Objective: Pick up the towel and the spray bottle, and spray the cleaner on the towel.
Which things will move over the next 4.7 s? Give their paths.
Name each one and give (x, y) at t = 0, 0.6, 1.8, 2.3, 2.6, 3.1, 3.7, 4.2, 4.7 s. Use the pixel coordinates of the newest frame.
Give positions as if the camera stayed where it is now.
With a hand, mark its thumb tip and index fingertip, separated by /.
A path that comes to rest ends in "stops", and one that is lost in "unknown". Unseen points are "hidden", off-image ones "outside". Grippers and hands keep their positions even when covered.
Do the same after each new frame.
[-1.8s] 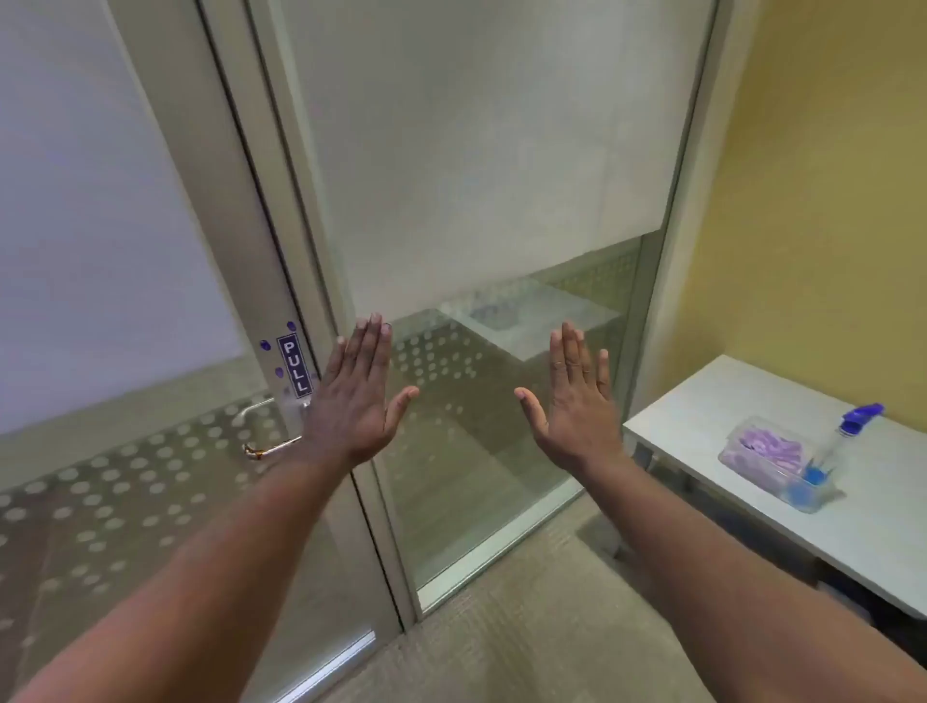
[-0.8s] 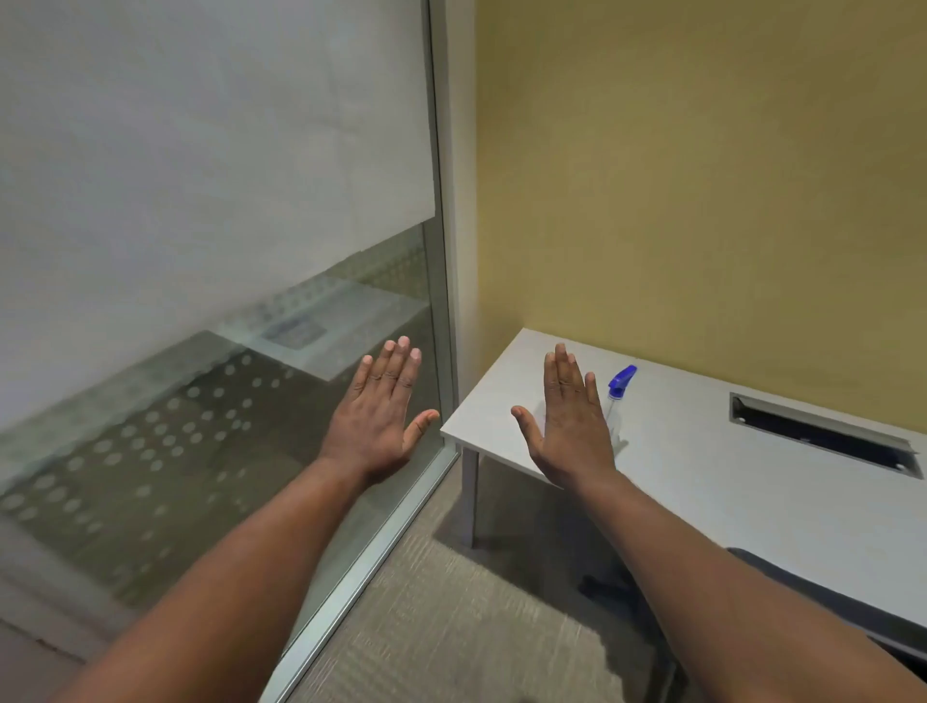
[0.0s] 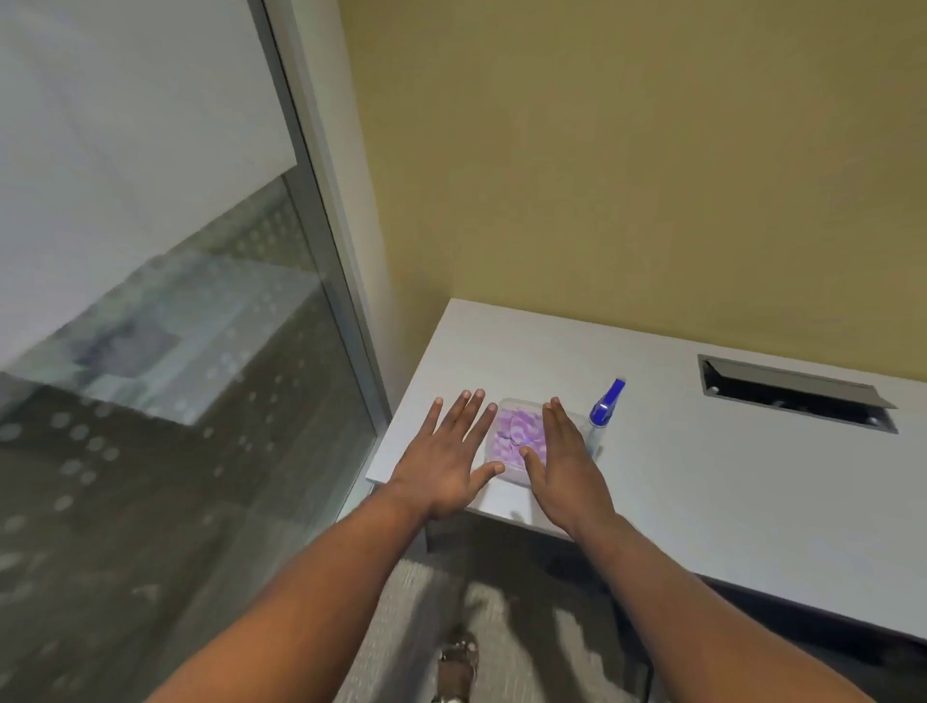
purple and white zigzag towel: (517, 438) (517, 438) (512, 425) (522, 337) (534, 331) (536, 318) (520, 260) (524, 212) (529, 68)
spray bottle with blue nozzle: (595, 432) (595, 432) (595, 432) (595, 432) (595, 432) (595, 432) (564, 436) (561, 398) (563, 239)
left hand: (503, 460)/(493, 400) (515, 445)/(510, 403) (514, 440)/(513, 417) (523, 352)/(524, 360) (539, 315)/(534, 311) (522, 297)/(527, 293) (500, 237)/(508, 229) (502, 190)/(512, 181) (506, 44)/(521, 20)
right hand: (522, 443)/(550, 403) (521, 438)/(543, 415) (522, 405)/(536, 412) (514, 330)/(527, 347) (567, 345)/(606, 328) (572, 416)/(614, 396) (550, 401)/(579, 377) (570, 329)/(574, 330) (561, 28)/(578, 95)

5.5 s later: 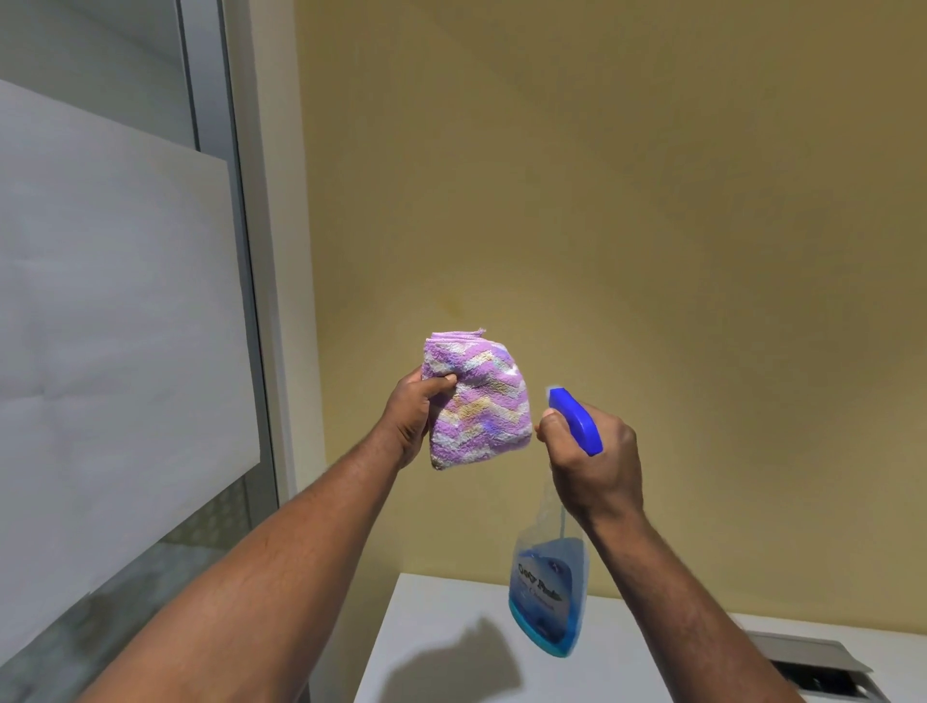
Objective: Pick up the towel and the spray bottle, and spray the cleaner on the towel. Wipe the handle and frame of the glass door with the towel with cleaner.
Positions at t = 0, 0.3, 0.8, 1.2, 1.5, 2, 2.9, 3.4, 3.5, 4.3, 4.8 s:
purple and white zigzag towel: (478, 399) (475, 387) (475, 381) (490, 385) (484, 400) (483, 505) (485, 585) (497, 566) (496, 566) (461, 644) outside
spray bottle with blue nozzle: (552, 548) (538, 594) (579, 567) (576, 576) (568, 625) outside outside outside stops
left hand: (451, 385)/(460, 373) (452, 370)/(458, 358) (452, 364)/(458, 353) (466, 368)/(473, 359) (463, 384)/(469, 372) (465, 488)/(469, 475) (467, 566)/(473, 554) (477, 544)/(484, 533) (476, 543)/(486, 532) (439, 610)/(445, 591) outside
right hand: (552, 416)/(568, 454) (503, 471)/(524, 509) (576, 447)/(598, 486) (554, 458)/(583, 494) (541, 503)/(568, 534) (518, 638)/(542, 630) outside/(567, 701) (562, 621)/(562, 586) (545, 564)/(543, 559) (474, 643)/(462, 603) outside

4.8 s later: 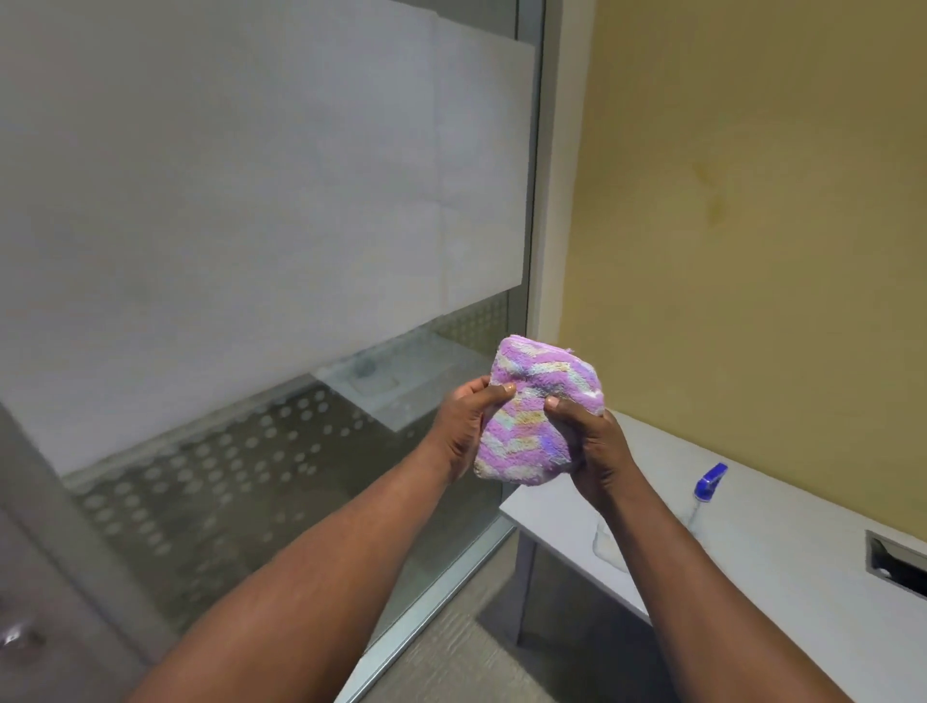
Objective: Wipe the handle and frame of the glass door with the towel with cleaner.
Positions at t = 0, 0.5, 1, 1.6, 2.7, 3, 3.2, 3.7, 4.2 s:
purple and white zigzag towel: (536, 412) (309, 454) outside outside outside outside outside outside outside
left hand: (517, 393)/(518, 391) (284, 441)/(287, 434) outside outside outside outside outside outside outside
right hand: (547, 403)/(546, 384) (306, 455)/(309, 432) outside outside outside outside outside outside outside

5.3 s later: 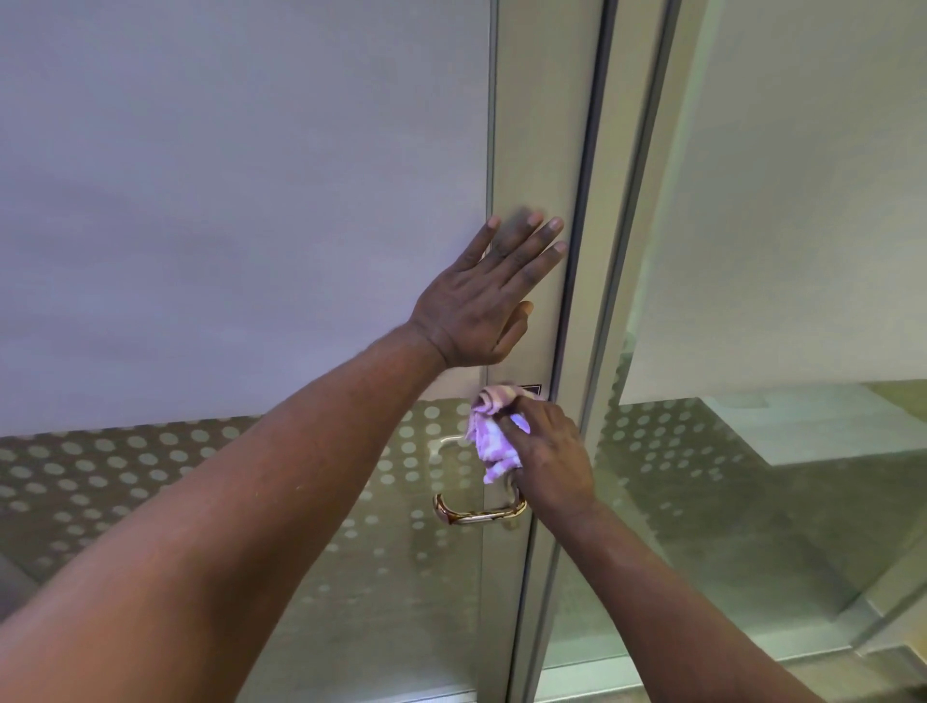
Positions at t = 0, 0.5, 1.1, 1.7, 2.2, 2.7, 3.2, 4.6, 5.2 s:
purple and white zigzag towel: (495, 431) (496, 476) (543, 465) (617, 414) (619, 410) (613, 421) (593, 431) (497, 429) (495, 475)
left hand: (522, 297)/(552, 232) (520, 295)/(548, 228) (523, 301)/(554, 232) (589, 384)/(565, 351) (574, 427)/(581, 403) (577, 466)/(585, 376) (573, 434)/(558, 402) (511, 311)/(560, 268) (517, 310)/(558, 263)
right hand: (501, 467)/(503, 424) (503, 506)/(498, 481) (550, 468)/(543, 455) (628, 408)/(614, 382) (623, 394)/(632, 384) (631, 388)/(684, 354) (626, 383)/(649, 360) (512, 434)/(504, 423) (508, 507)/(499, 476)

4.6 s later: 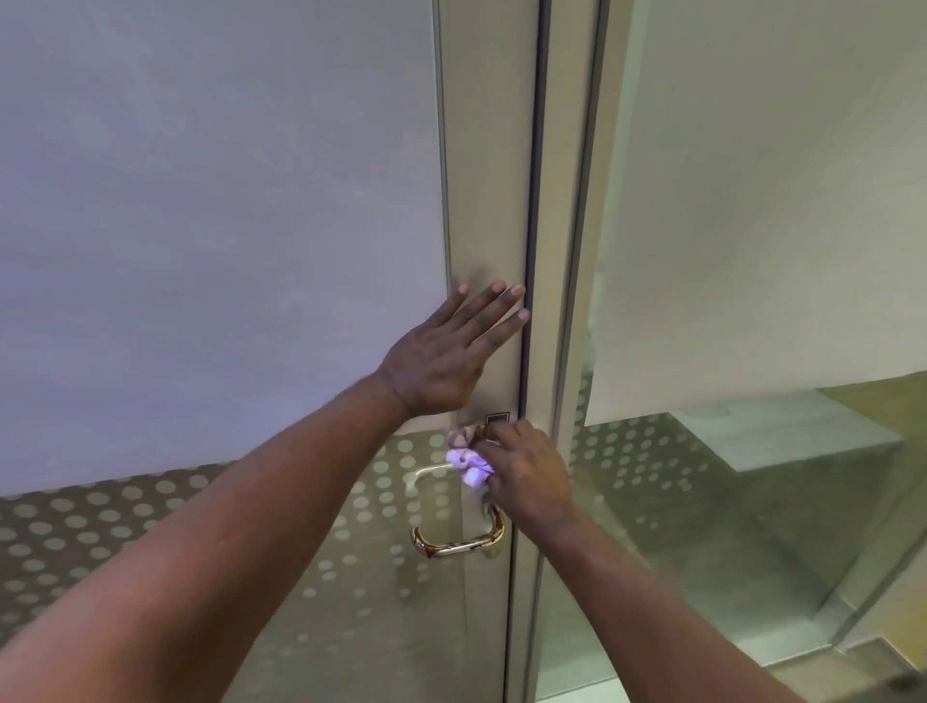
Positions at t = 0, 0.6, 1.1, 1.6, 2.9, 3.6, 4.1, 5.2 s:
purple and white zigzag towel: (469, 458) (471, 504) (476, 520) (452, 534) (393, 562) (510, 563) (543, 494) (533, 508)
left hand: (475, 344)/(517, 303) (480, 343)/(515, 298) (485, 341)/(515, 301) (486, 345)/(514, 303) (493, 347)/(514, 301) (496, 351)/(516, 300) (537, 414)/(533, 376) (471, 413)/(471, 358)
right hand: (484, 462)/(477, 452) (485, 535)/(475, 504) (474, 531)/(476, 497) (448, 539)/(450, 503) (397, 560)/(392, 563) (509, 572)/(499, 552) (546, 485)/(540, 465) (545, 481)/(549, 470)

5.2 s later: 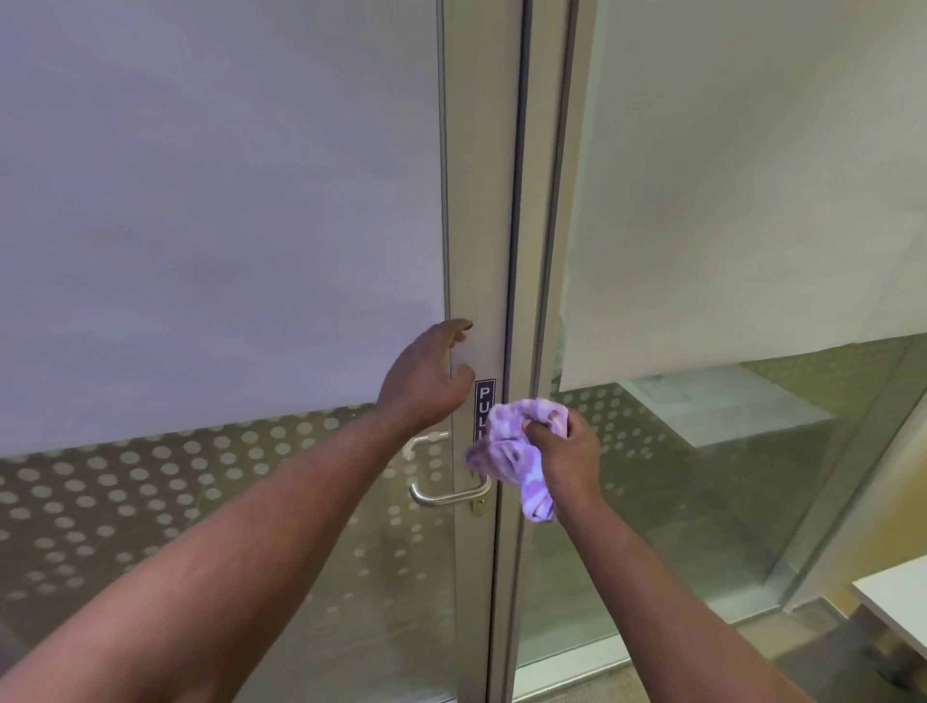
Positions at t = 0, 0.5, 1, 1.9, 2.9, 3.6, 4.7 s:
purple and white zigzag towel: (517, 451) (504, 467) (467, 475) (467, 456) (458, 454) (481, 471) (469, 436)
left hand: (466, 369)/(466, 326) (465, 322)/(486, 293) (465, 321)/(486, 289) (474, 328)/(486, 288) stops
right hand: (526, 428)/(530, 420) (501, 463)/(502, 464) (465, 484)/(476, 483) (471, 463)/(465, 454) (465, 451)/(457, 451) (487, 454)/(482, 444) (485, 385)/(480, 384)

